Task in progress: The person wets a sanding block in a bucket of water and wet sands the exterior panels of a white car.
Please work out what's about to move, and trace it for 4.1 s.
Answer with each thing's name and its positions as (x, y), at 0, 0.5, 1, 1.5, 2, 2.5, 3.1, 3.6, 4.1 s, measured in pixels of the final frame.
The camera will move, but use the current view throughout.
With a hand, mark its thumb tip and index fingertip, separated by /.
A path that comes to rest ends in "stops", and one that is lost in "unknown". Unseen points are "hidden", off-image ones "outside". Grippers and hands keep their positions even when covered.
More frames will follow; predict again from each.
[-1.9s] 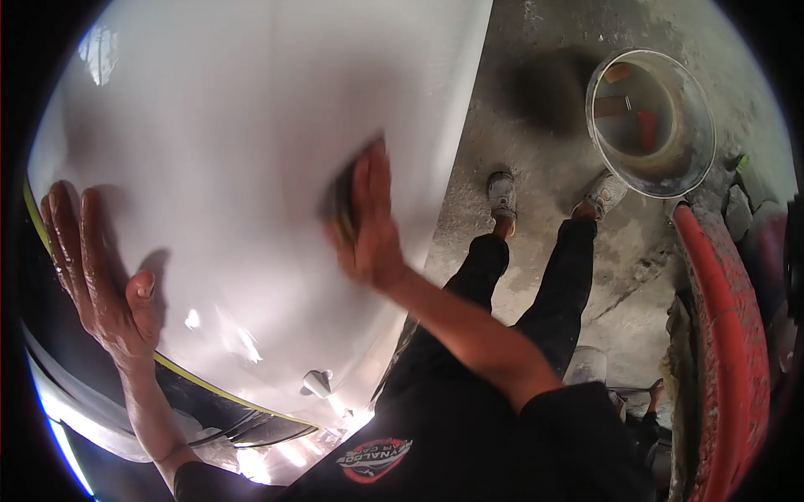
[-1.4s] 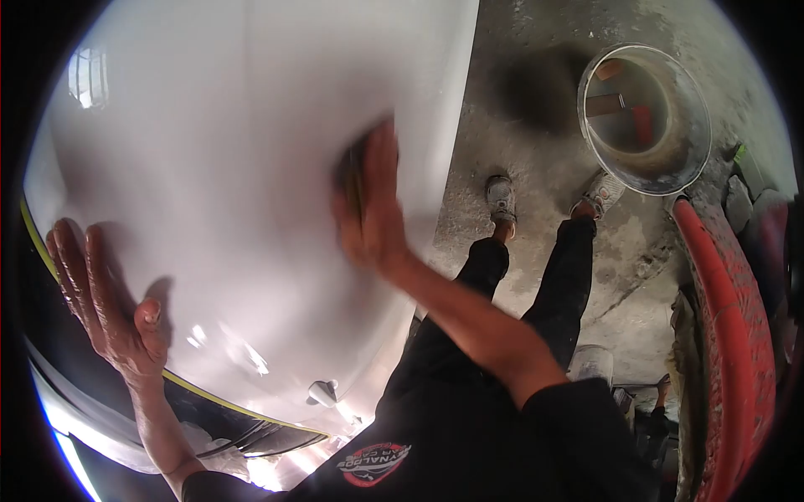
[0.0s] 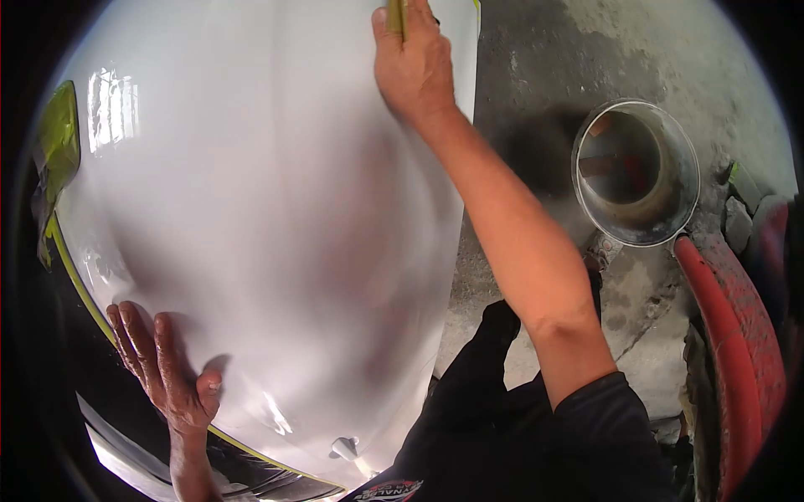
yellow sanding block wrapped in gray sandpaper: (396, 15) (380, 7) (405, 51) (420, 117) (427, 152) (445, 142) (454, 149) (453, 150) (448, 163)
left hand: (212, 374)/(156, 309) (214, 376)/(158, 309) (216, 372)/(162, 310) (218, 363)/(160, 303) (214, 366)/(151, 300) (208, 368)/(143, 304) (216, 363)/(145, 298) (189, 342)/(118, 281) (192, 347)/(133, 308)
right hand: (378, 34)/(394, 10) (355, 24)/outside (374, 68)/(405, 33) (393, 140)/(422, 101) (410, 162)/(438, 129) (429, 173)/(445, 143) (442, 161)/(450, 136) (434, 168)/(450, 143) (433, 172)/(454, 142)

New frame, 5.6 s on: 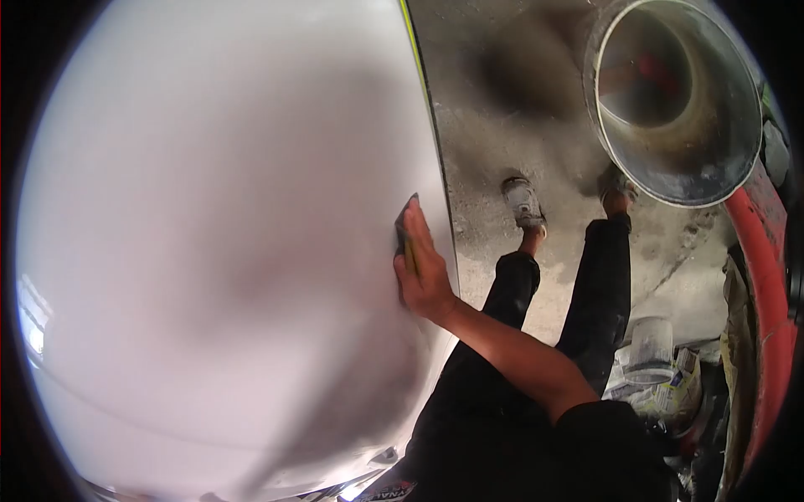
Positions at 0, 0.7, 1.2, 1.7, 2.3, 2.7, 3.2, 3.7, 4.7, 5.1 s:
yellow sanding block wrapped in gray sandpaper: (407, 241) outside outside outside (377, 171) (390, 180) (365, 75) (403, 220) (415, 243) (399, 260)
left hand: (210, 495)/(214, 497) (207, 486)/(155, 495) (210, 495)/(161, 497) outside/(159, 496) (219, 493)/(165, 492) (218, 493)/(168, 488) outside/(140, 494) (212, 490)/(161, 493) unknown
right hand: (395, 245)/(408, 197) outside outside outside (361, 168)/(370, 106) (373, 192)/(388, 137) (347, 93)/(359, 31) (391, 234)/(405, 183) (405, 247)/(419, 205) (387, 263)/(392, 210)

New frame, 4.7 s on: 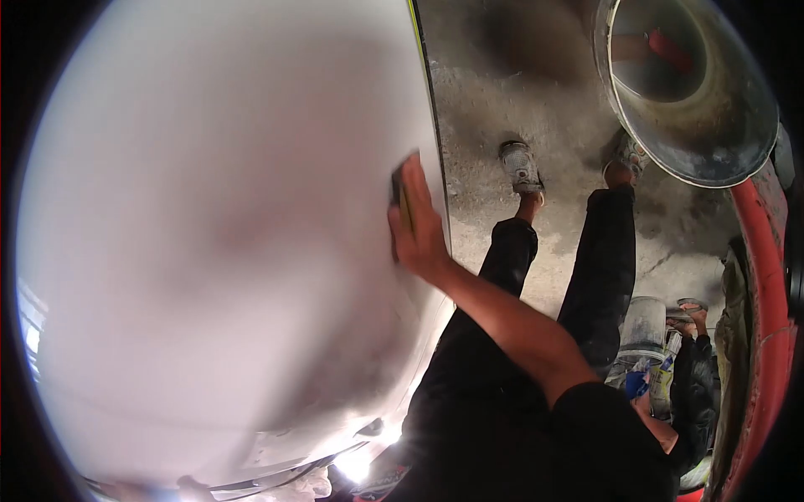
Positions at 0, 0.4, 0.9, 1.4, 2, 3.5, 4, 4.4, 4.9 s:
yellow sanding block wrapped in gray sandpaper: (402, 201) (381, 218) (355, 214) (325, 119) (324, 96) (317, 108) (341, 237) (313, 191) (345, 262)
right hand: (391, 205)/(407, 159) (369, 222)/(375, 161) (343, 224)/(351, 158) (311, 146)/(326, 64) (300, 134)/(300, 69) (298, 134)/(310, 46) (337, 261)/(331, 197) (303, 214)/(305, 131) (332, 285)/(321, 223)

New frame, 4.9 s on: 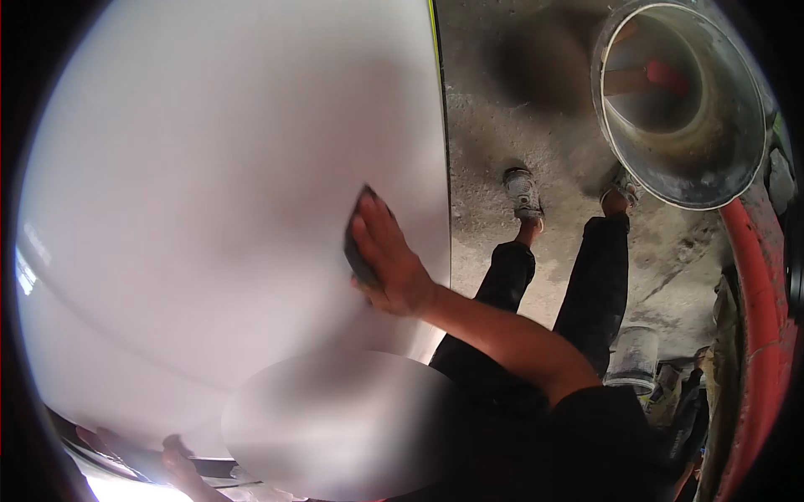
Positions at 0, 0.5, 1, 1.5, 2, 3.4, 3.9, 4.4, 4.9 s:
yellow sanding block wrapped in gray sandpaper: (359, 248) (350, 250) (301, 172) (283, 25) (335, 22) (277, 6) (273, 9) outside hidden
right hand: (345, 270)/(345, 212) (344, 271)/(341, 216) (292, 197)/(290, 125) (263, 64)/outside (303, 42)/(317, 7) (251, 71)/outside (251, 40)/outside outside unknown

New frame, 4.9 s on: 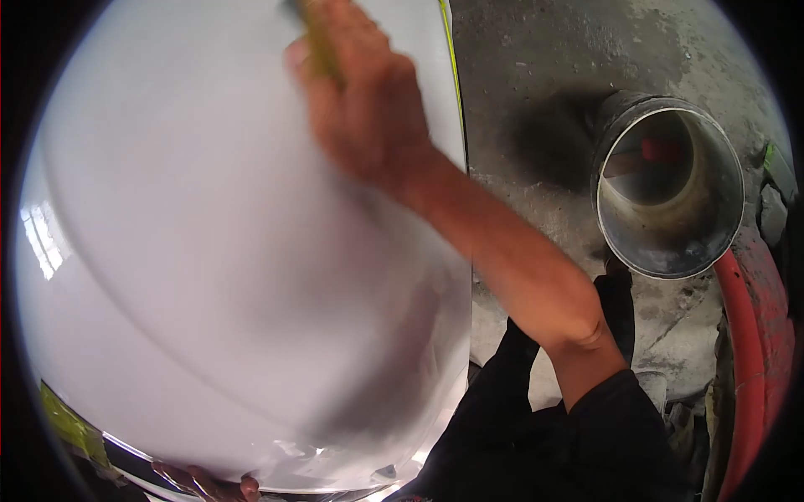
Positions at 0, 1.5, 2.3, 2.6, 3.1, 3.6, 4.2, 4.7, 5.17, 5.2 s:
yellow sanding block wrapped in gray sandpaper: (317, 38) hidden (396, 50) (388, 199) (360, 15) (422, 8) (340, 109) (338, 183) (351, 203) (367, 242)
right hand: (307, 48)/outside (395, 45)/(408, 31) (374, 49)/(390, 18) (382, 198)/(382, 142) (351, 23)/outside outside (319, 136)/(343, 62) (329, 209)/(333, 139) (340, 221)/(344, 146) (357, 263)/(361, 198)

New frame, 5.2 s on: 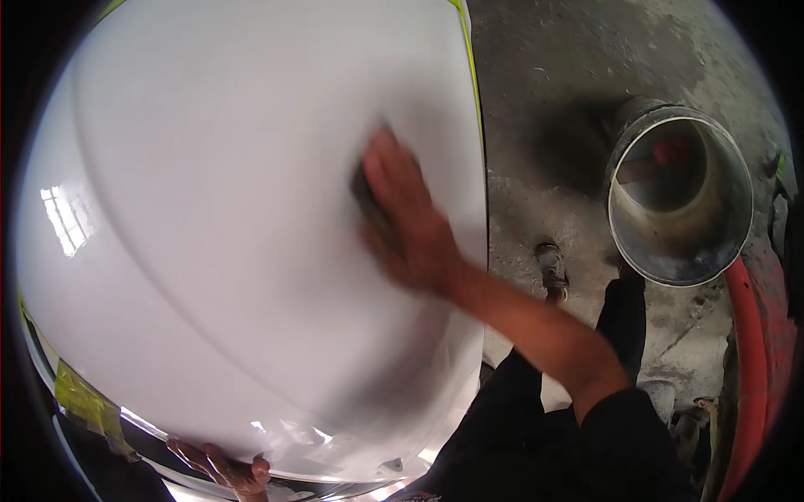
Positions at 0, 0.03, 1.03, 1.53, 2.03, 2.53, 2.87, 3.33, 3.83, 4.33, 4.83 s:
yellow sanding block wrapped in gray sandpaper: (373, 203) (387, 239) (407, 249) (404, 191) (365, 148) (330, 23) (381, 266) (373, 213) (646, 198) (629, 194) (608, 190)
right hand: (362, 219)/(368, 152) (377, 258)/(382, 199) (393, 256)/(415, 200) (386, 206)/(416, 147) (355, 169)/(356, 102) (312, 46)/outside (373, 269)/(374, 205) (362, 236)/(376, 162) (654, 209)/(647, 191) (651, 151)/(651, 151) (623, 179)/(611, 171)

